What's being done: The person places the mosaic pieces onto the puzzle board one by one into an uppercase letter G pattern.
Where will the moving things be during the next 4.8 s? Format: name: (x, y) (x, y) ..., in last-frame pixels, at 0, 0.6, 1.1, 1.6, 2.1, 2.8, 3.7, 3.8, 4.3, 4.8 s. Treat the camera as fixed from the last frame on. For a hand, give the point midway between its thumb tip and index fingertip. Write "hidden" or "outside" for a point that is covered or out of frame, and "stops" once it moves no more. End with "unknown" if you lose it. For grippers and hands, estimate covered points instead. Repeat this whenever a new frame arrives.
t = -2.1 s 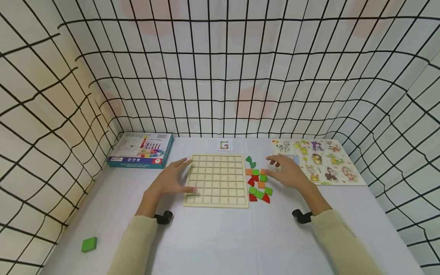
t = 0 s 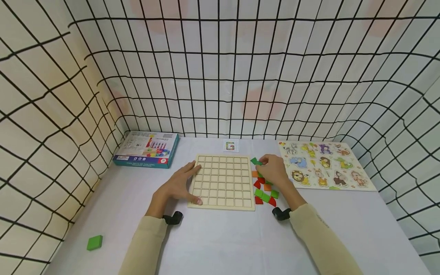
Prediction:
dark green quarter-circle tile: (260, 163) (236, 163) (221, 164) (211, 165) stops
right hand: (260, 164) (239, 164) (224, 165) (214, 165) (211, 165) (215, 163) (256, 166) (259, 168) (267, 173) (266, 175)

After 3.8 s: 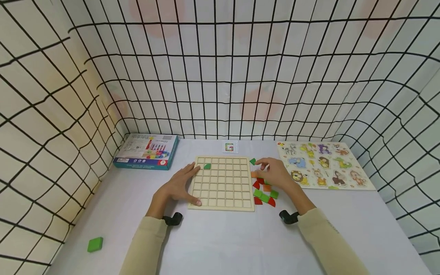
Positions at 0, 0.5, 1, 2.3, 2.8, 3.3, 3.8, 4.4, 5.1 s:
light green square tile: (260, 175) (260, 175) (261, 175) (241, 167) (226, 168) (217, 167) stops
right hand: (258, 168) (266, 173) (265, 175) (243, 169) (228, 169) (220, 167) (217, 167) (219, 165) (251, 170)

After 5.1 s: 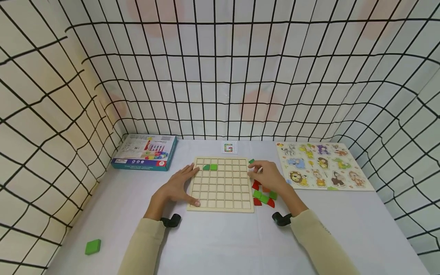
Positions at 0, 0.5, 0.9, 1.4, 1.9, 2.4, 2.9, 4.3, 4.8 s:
orange square tile: (268, 176) (268, 176) (268, 175) (267, 174) (266, 172) (255, 169) (236, 166) (221, 167) (221, 167)
right hand: (250, 171) (267, 175) (269, 175) (271, 173) (269, 172) (257, 169) (239, 167) (224, 167) (225, 166)

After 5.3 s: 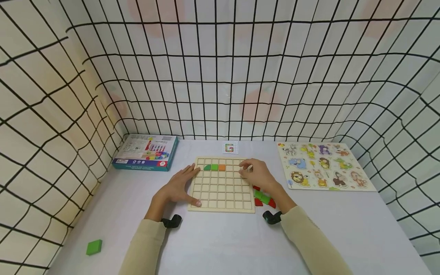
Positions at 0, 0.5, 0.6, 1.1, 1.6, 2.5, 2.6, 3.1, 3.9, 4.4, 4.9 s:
dark green quarter-circle tile: (253, 162) (253, 162) (253, 162) (253, 162) (253, 161) (253, 163) (252, 163) (240, 163) (229, 166) stops
right hand: (242, 168) (263, 173) (264, 173) (260, 164) (256, 162) (255, 164) (254, 164) (241, 164) (231, 166) (230, 167) (234, 167)

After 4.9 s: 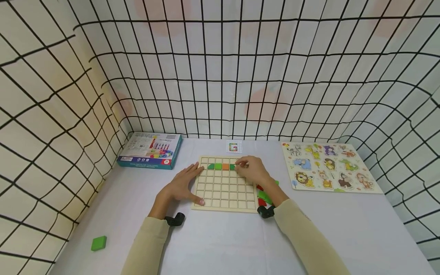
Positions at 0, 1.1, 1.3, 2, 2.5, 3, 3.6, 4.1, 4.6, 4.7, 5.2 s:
light green square tile: (276, 183) (276, 183) (276, 183) (275, 182) (276, 183) (272, 179) (251, 177) (234, 180) (220, 178) (218, 176) (212, 172)
right hand: (238, 166) (267, 179) (269, 181) (276, 182) (279, 184) (274, 181) (254, 177) (237, 180) (223, 178) (221, 177) (216, 172)

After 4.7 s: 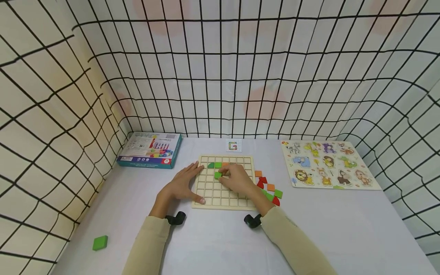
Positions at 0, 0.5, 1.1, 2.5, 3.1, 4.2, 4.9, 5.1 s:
right hand: (221, 175) (216, 171) (214, 170) (230, 171) (259, 174) (261, 174) (259, 172) (254, 172)

